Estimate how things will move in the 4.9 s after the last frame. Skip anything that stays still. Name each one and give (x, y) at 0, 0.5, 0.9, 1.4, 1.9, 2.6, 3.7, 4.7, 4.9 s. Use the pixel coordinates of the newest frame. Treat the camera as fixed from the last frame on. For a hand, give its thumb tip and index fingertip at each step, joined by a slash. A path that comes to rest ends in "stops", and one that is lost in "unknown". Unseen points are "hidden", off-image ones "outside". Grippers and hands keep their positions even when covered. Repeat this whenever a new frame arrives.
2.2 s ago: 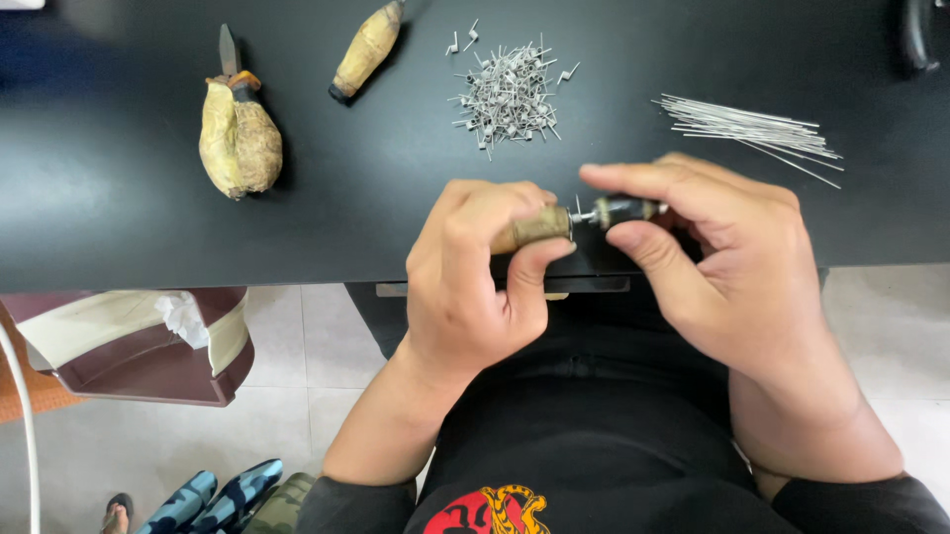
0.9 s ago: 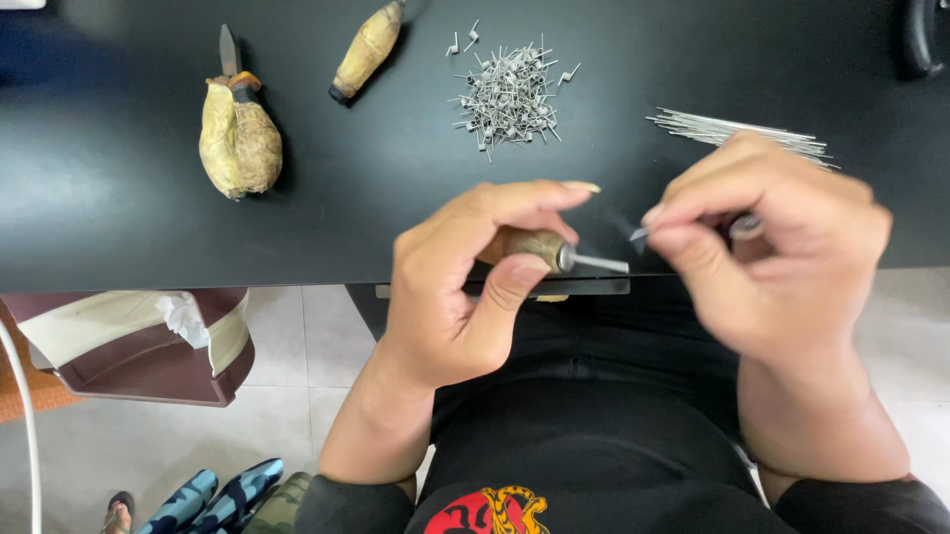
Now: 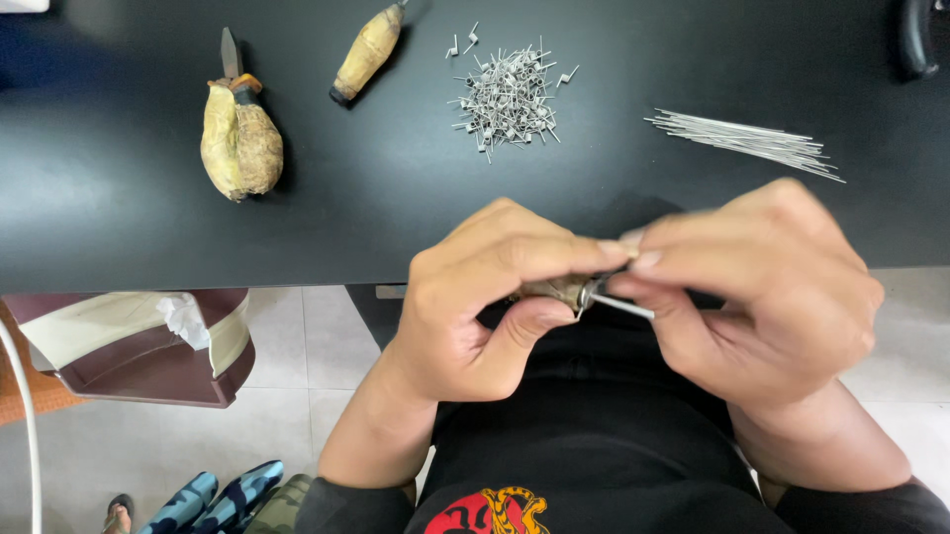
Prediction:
wooden-handled winding rod: (561, 291) (547, 252) (572, 275) (564, 267) (556, 259) (573, 270) (562, 257) (450, 178) (456, 189)
black cylindrical winding tool: (677, 232) (647, 234) (615, 271) (628, 266) (616, 251) (626, 252) (622, 242) hidden hidden
thin metal wire: (588, 250) (577, 184) (582, 274) (580, 255) (578, 236) (583, 273) (588, 239) hidden hidden
left hand: (566, 305)/(608, 255) (541, 248)/(576, 215) (570, 280)/(592, 239) (561, 257)/(592, 259) (539, 253)/(542, 262) (538, 231)/(600, 220) (542, 243)/(537, 292) (481, 160)/(456, 151) (458, 190)/(473, 144)
right hand: (624, 255)/(639, 264) (643, 233)/(650, 244) (625, 281)/(635, 264) (666, 257)/(649, 279) (625, 268)/(622, 228) (653, 211)/(658, 300) (649, 216)/(638, 287) (710, 123)/(716, 147) (727, 128)/(734, 141)

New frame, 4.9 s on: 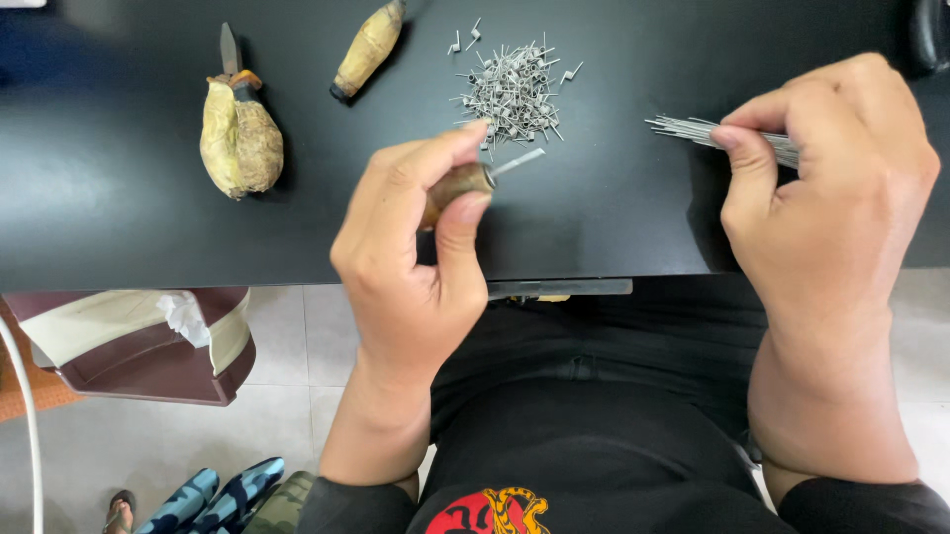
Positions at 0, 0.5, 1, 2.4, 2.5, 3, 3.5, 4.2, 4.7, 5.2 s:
wooden-handled winding rod: (462, 184) (569, 291) (561, 291) (578, 271) (584, 275) (587, 280) (579, 277) (569, 264) (566, 267) (569, 246)
black cylindrical winding tool: hidden hidden hidden (624, 270) (631, 266) (638, 258) (629, 256) (628, 242) (629, 243) (629, 234)
thin metal wire: hidden (610, 303) (601, 305) (605, 237) (610, 333) (596, 303) (589, 283) (583, 270) (587, 264) (591, 238)
left hand: (464, 185)/(479, 138) (572, 296)/(617, 230) (572, 305)/(611, 234) (580, 277)/(601, 240) (585, 281)/(603, 233) (565, 241)/(613, 231) (549, 236)/(606, 226) (543, 225)/(598, 215) (551, 230)/(601, 221) (553, 240)/(557, 256)
right hand: (736, 123)/(743, 137) (621, 257)/(623, 298) (643, 259)/(615, 302) (614, 273)/(637, 267) (637, 293)/(659, 256) (673, 254)/(658, 283) (662, 230)/(664, 299) (594, 288)/(639, 197) (638, 239)/(616, 209) (627, 219)/(592, 211)

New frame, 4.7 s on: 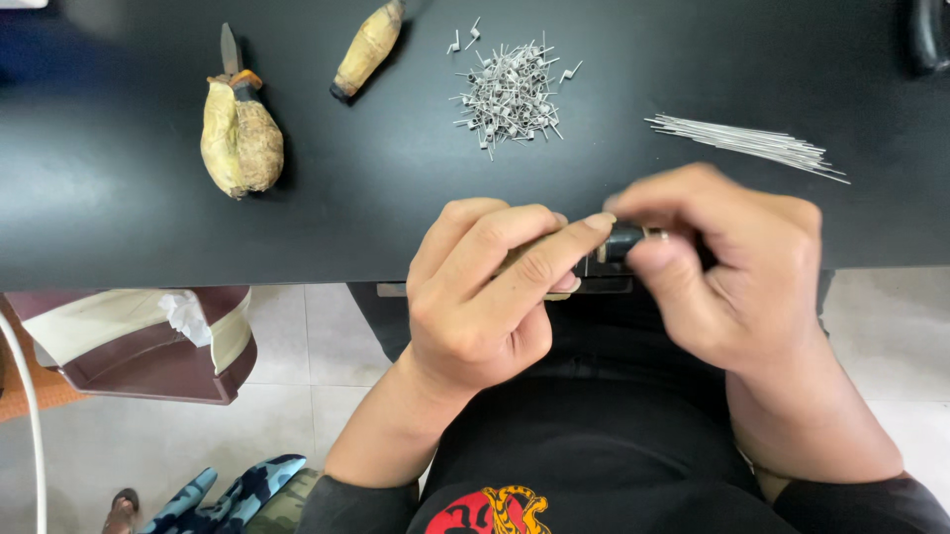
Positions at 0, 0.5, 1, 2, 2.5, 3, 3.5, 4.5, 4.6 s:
wooden-handled winding rod: (564, 267) (567, 246) (456, 179) (561, 306) (561, 304) (550, 252) (580, 273) (581, 269) (580, 282)
black cylindrical winding tool: (626, 243) (627, 234) hidden hidden hidden (658, 235) (627, 263) (629, 253) (634, 259)
thin metal wire: (585, 264) (589, 239) hidden hidden hidden hidden hidden hidden hidden
thin metal wire: hidden hidden hidden (605, 322) (592, 327) (581, 176) (602, 304) (585, 238) (586, 243)
left hand: (549, 231)/(598, 221) (551, 241)/(555, 257) (487, 150)/(467, 145) (562, 310)/(615, 230) (567, 314)/(610, 236) (544, 240)/(579, 207) (581, 276)/(603, 233) (561, 249)/(581, 250) (562, 240)/(617, 230)
right hand: (635, 239)/(614, 209) (625, 220)/(590, 211) (703, 149)/(743, 87) (617, 276)/(614, 313) (640, 280)/(604, 305) (640, 236)/(661, 224) (640, 283)/(658, 254) (666, 249)/(654, 261) (665, 218)/(674, 311)

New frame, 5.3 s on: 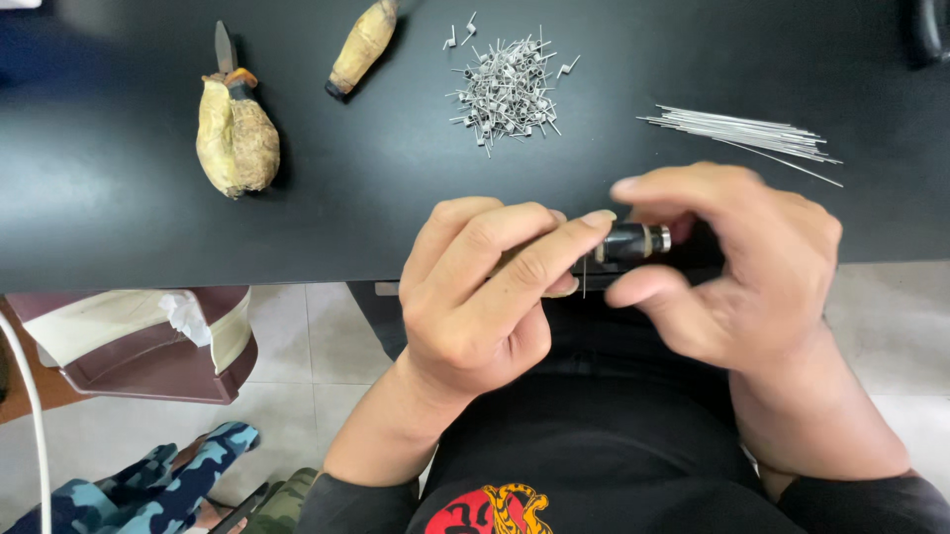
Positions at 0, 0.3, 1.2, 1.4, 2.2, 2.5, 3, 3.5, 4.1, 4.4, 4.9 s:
wooden-handled winding rod: (568, 264) (570, 254) (521, 216) (474, 191) (544, 258) (554, 295) (555, 288) (547, 256) (569, 276) (564, 267) (556, 255)
black cylindrical winding tool: (631, 242) (628, 241) (670, 188) (798, 137) (733, 227) (713, 229) (680, 233) (649, 236) (621, 265) (631, 271) (617, 251)
thin metal wire: (585, 273) (591, 244) (559, 202) (508, 147) hidden hidden hidden hidden hidden hidden hidden
thin metal wire: hidden hidden hidden hidden (632, 245) (598, 307) (592, 300) (576, 174) (596, 326) (590, 283) (583, 224)
left hand: (542, 222)/(597, 220) (555, 244)/(569, 241) (534, 218)/(514, 178) (517, 164)/(496, 154) (539, 263)/(579, 199) (552, 297)/(603, 220) (559, 304)/(599, 231) (537, 251)/(573, 212) (570, 289)/(589, 233) (568, 255)/(586, 267) (547, 253)/(542, 258)
right hand: (616, 293)/(632, 188) (664, 237)/(655, 252) (654, 188)/(641, 174) (717, 141)/(735, 85) (645, 208)/(647, 229) (616, 257)/(613, 295) (647, 251)/(606, 289) (637, 234)/(657, 239) (618, 283)/(644, 259) (667, 266)/(663, 277) (620, 265)/(624, 224)

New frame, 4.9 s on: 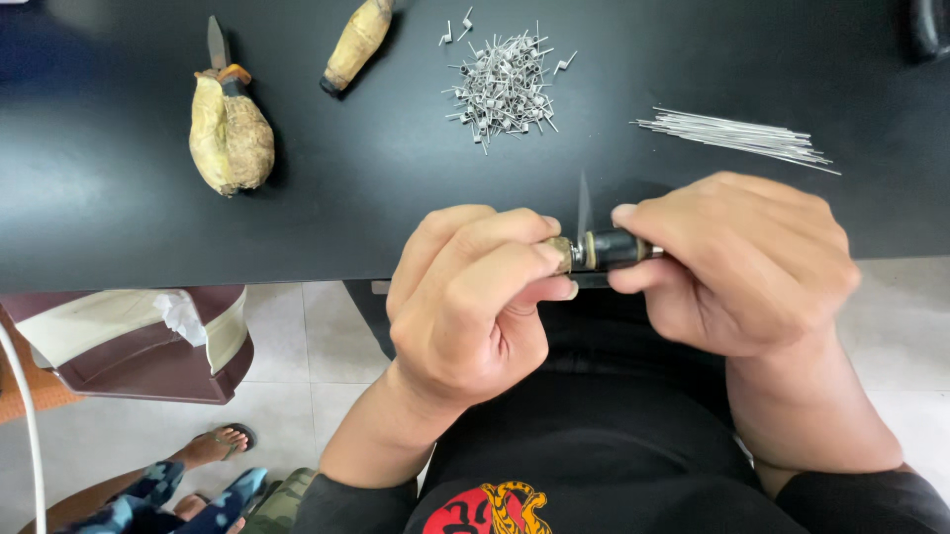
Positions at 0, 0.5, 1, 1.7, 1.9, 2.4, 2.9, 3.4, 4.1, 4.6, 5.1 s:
wooden-handled winding rod: (555, 254) (562, 253) (567, 257) (563, 254) (562, 256) (522, 228) (476, 196) (564, 289) (555, 295) (549, 253) (580, 276)
black cylindrical winding tool: (616, 249) (617, 245) (625, 245) (623, 239) (620, 241) (798, 139) hidden hidden hidden (651, 234) (627, 266)
thin metal wire: (582, 223) (585, 237) (592, 256) (590, 238) (589, 239) hidden hidden hidden hidden hidden hidden
thin metal wire: hidden hidden hidden hidden hidden hidden hidden (619, 296) (593, 310) (574, 173) (606, 334)
left hand: (546, 252)/(541, 256) (553, 257)/(553, 247) (553, 255)/(563, 246) (546, 236)/(543, 288) (550, 246)/(543, 292) (513, 168)/(487, 150) (478, 204)/(498, 147) (557, 287)/(609, 222) (563, 306)/(603, 237) (536, 249)/(577, 209) (578, 278)/(598, 229)
right hand: (620, 263)/(623, 222) (624, 259)/(625, 218) (625, 258)/(634, 219) (649, 220)/(637, 282) (635, 218)/(627, 282) (754, 145)/(751, 133) (703, 111)/(720, 135) (637, 248)/(636, 281) (654, 269)/(605, 298) (636, 232)/(662, 237) (641, 290)/(652, 258)

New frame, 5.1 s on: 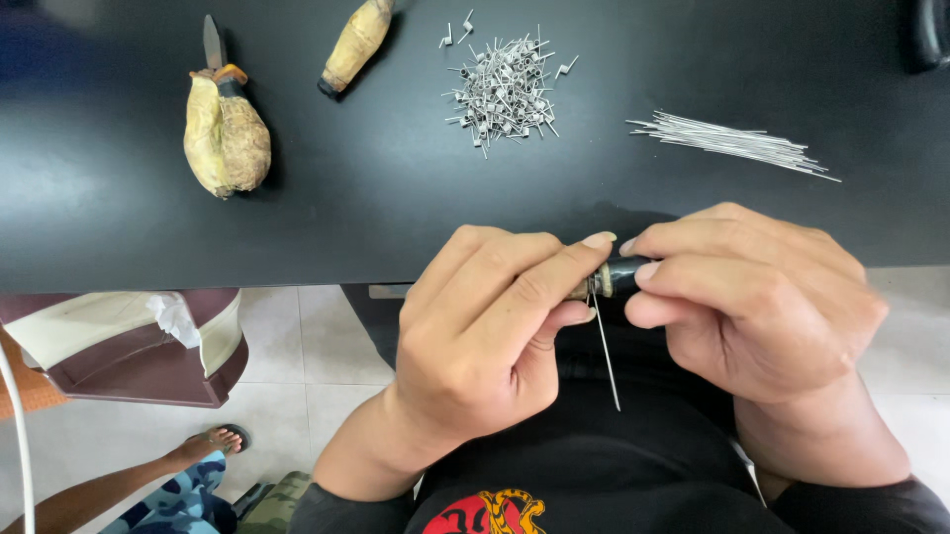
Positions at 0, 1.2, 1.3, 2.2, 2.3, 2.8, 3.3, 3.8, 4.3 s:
wooden-handled winding rod: (580, 288) (566, 276) (564, 274) (562, 270) (561, 263) (563, 262) (504, 191) (467, 200) (547, 280)
black cylindrical winding tool: (626, 276) (631, 253) (614, 255) (625, 252) (620, 241) (623, 245) (752, 157) (742, 201) (729, 253)
thin metal wire: (606, 346) (582, 287) (576, 277) (577, 262) (577, 260) (591, 242) (526, 167) hidden hidden
left hand: (578, 290)/(599, 239) (552, 239)/(595, 233) (541, 231)/(587, 230) (547, 236)/(597, 231) (534, 229)/(589, 220) (558, 244)/(547, 287) (528, 185)/(514, 169) (466, 203)/(487, 150) (542, 288)/(583, 212)
right hand: (642, 302)/(652, 268) (614, 307)/(609, 203) (630, 209)/(637, 242) (655, 197)/(640, 293) (636, 233)/(602, 210) (655, 210)/(639, 288) (707, 162)/(724, 149) (702, 126)/(713, 144) (632, 247)/(638, 256)

